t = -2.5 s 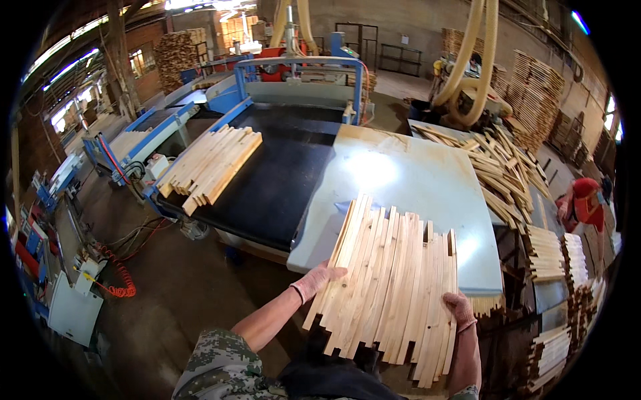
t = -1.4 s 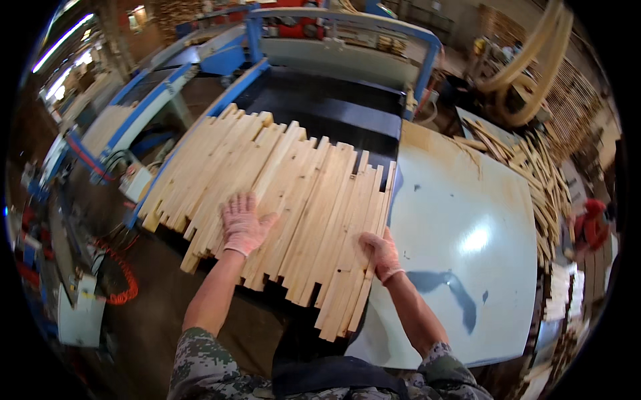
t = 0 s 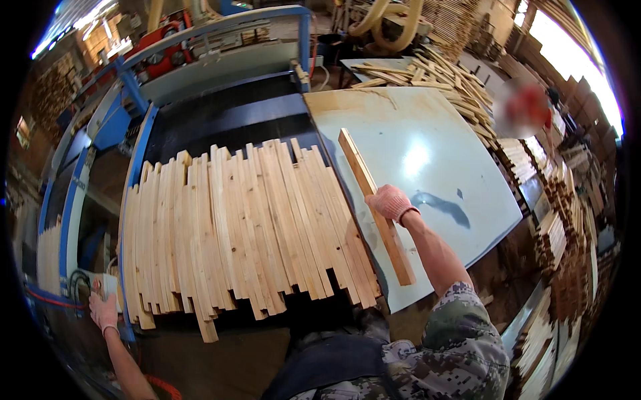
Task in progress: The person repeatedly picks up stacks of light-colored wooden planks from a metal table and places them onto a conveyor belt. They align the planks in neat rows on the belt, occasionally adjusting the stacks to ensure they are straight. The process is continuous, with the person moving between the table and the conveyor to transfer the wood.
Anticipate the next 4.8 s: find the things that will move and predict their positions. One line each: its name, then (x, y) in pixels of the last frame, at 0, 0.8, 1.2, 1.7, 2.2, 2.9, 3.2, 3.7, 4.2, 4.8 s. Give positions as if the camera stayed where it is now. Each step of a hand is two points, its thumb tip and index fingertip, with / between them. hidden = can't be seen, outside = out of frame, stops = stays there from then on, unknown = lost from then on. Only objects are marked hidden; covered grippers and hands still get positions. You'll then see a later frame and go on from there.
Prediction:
single wooden strip: (377, 205) (483, 182) stops
second bundle of pale wooden strips: (516, 160) (516, 160) (516, 160) (516, 160) (516, 160) (516, 160) (516, 160) (520, 167) (524, 176) (526, 184)
left hand: (111, 297)/(92, 293) (407, 333)/(416, 332) (490, 302)/(486, 305) (508, 282)/(503, 287) (526, 256)/(518, 256) (488, 243)/(487, 249) (509, 200)/(505, 203) (503, 150)/(498, 138) (511, 164)/(504, 162) (517, 174)/(510, 176)
right hand: (369, 198)/(378, 206) (468, 262)/(462, 263) (459, 341)/(456, 343) (463, 339)/(454, 342) (512, 295)/(513, 297) (532, 225)/(526, 228) (526, 205)/(528, 206) (527, 190)/(525, 198) (528, 202)/(525, 205) (534, 205)/(532, 215)

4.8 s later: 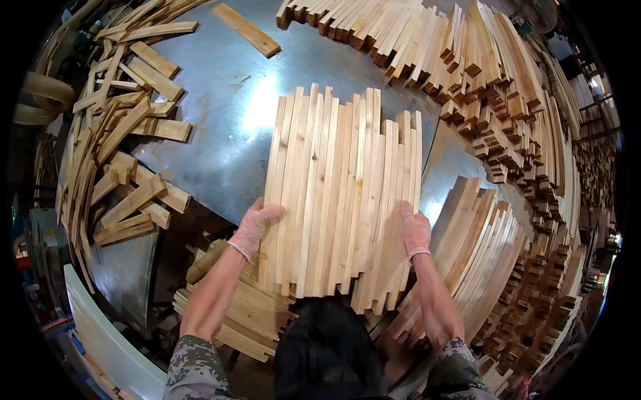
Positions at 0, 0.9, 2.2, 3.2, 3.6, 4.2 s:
second bundle of pale wooden strips: (340, 195) (246, 355) outside outside outside outside
left hand: (281, 209)/(279, 198) (249, 397)/(232, 374) outside outside outside outside
right hand: (405, 204)/(411, 215) (337, 288)/(344, 278) outside (159, 397)/(166, 387) (145, 397)/(152, 387) (138, 392)/(141, 383)

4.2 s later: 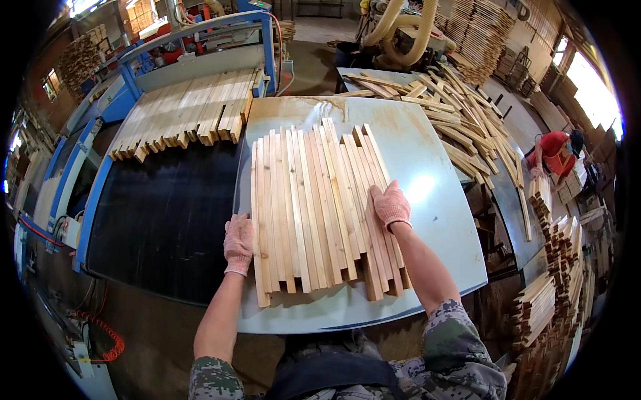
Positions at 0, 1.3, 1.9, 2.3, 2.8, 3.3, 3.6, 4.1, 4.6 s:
left hand: (249, 224)/(247, 215) (240, 218)/(245, 214) (246, 220)/(250, 217) (256, 223)/(258, 219) (258, 221)/(260, 216) stops

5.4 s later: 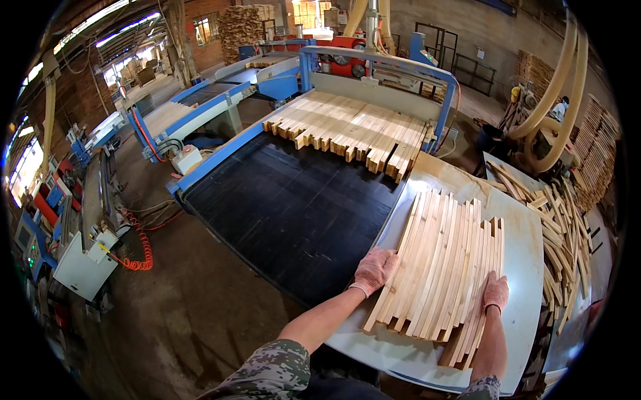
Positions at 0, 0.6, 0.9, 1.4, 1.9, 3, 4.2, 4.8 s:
right hand: (495, 272)/(500, 281) (495, 272)/(501, 280) (495, 272)/(504, 278) (494, 271)/(505, 278) (495, 271)/(505, 278) (495, 270)/(502, 277) (290, 390)/(300, 386) (303, 368)/(310, 369)

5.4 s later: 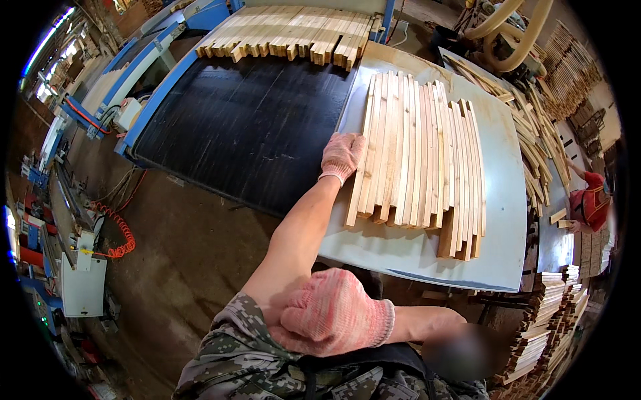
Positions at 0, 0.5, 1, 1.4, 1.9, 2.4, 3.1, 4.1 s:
left hand: (363, 136)/(361, 140) (366, 136)/(362, 140) (366, 135)/(363, 139) (366, 136)/(363, 143) (363, 138)/(362, 142) (362, 143)/(359, 146) (348, 139)/(347, 140) (366, 152)/(365, 146)
right hand: (277, 330)/(294, 324) (295, 338)/(321, 335) (281, 316)/(303, 315) (286, 302)/(299, 298) (292, 285)/(299, 278) (381, 193)/(387, 190) (471, 178)/(478, 186) (475, 177)/(483, 183)

